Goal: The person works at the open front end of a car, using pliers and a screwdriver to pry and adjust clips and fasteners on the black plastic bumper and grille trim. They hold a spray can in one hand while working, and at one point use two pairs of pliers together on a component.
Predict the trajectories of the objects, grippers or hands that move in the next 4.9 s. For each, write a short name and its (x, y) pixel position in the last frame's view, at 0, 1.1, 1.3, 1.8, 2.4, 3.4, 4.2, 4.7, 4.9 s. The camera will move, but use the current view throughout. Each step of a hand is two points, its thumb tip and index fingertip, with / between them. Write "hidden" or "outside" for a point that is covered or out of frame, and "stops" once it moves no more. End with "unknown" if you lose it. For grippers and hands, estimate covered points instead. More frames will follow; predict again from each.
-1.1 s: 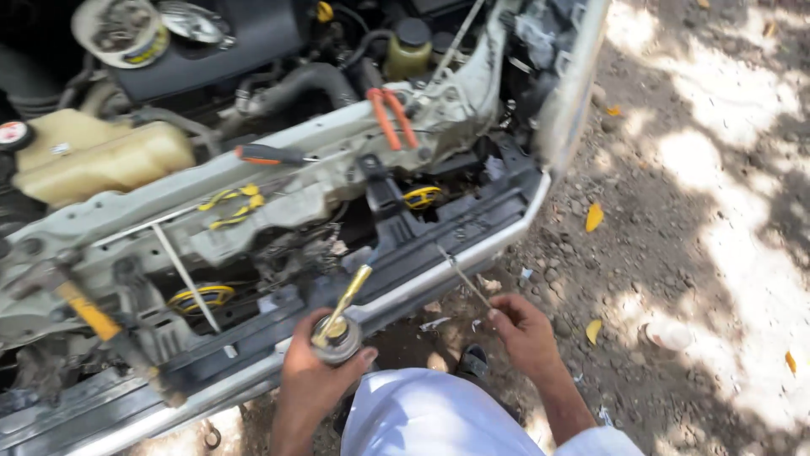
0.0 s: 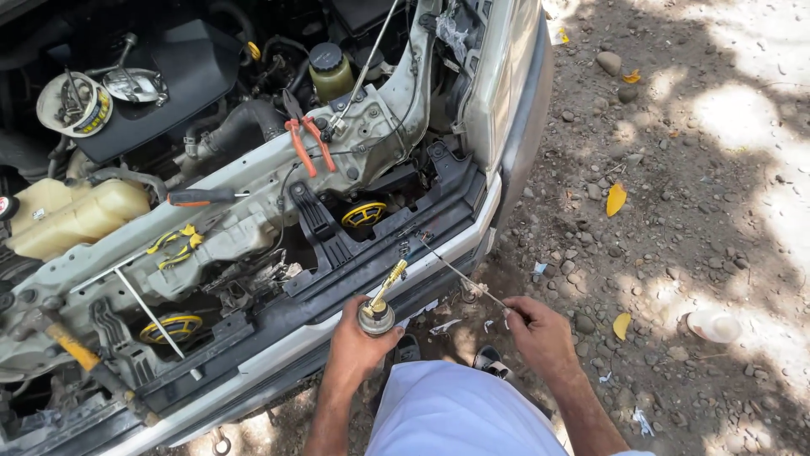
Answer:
thin metal rod: (468, 279) (461, 266) (458, 266) (459, 269) (453, 279) (461, 284) stops
left hand: (400, 331)/(369, 300) (394, 321)/(362, 291) (395, 324)/(363, 291) (390, 335)/(364, 302) (389, 324)/(365, 294) (383, 326)/(359, 297) (379, 332)/(364, 298) stops
right hand: (509, 313)/(505, 303) (494, 299)/(492, 289) (493, 297)/(490, 288) (492, 298)/(489, 291) (492, 308)/(488, 301) (498, 314)/(492, 311) (507, 322)/(500, 319) (506, 330)/(499, 326) (506, 330)/(499, 327)

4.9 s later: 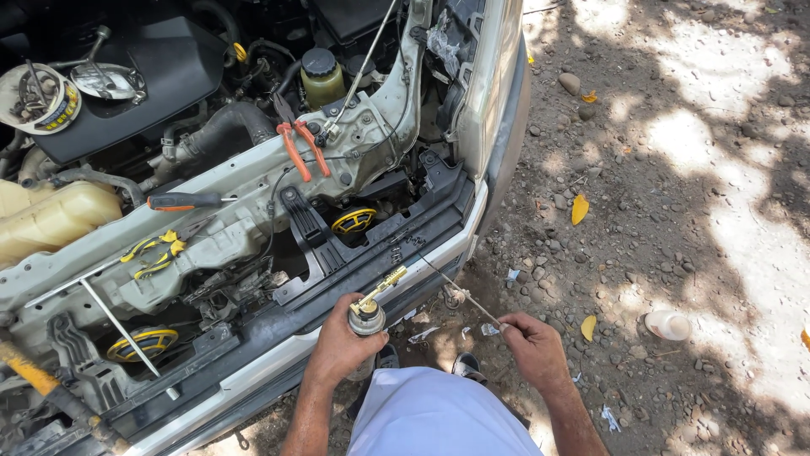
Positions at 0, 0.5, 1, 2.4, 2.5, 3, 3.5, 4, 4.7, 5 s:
gas torch canister with brass nozzle: (367, 317) (367, 316) (366, 315) (388, 322) (391, 327) (423, 354) (426, 363) (445, 339) (461, 339) (459, 342)
thin metal rod: (461, 291) (461, 291) (464, 292) (488, 278) (488, 273) (460, 253) (446, 256) (445, 243) (445, 235) (445, 233)
left hand: (385, 338)/(366, 299) (385, 337)/(367, 301) (384, 338)/(367, 300) (404, 341)/(383, 306) (411, 343)/(384, 312) (449, 351)/(407, 343) (448, 358)/(407, 356) (467, 328)/(428, 340) (483, 326)/(441, 338) (483, 329)/(441, 340)
right hand: (507, 328)/(498, 326) (507, 329)/(499, 326) (511, 329)/(501, 326) (537, 302)/(531, 299) (538, 283)/(532, 279) (512, 230)/(502, 227) (498, 227)/(488, 226) (487, 202)/(478, 204) stops

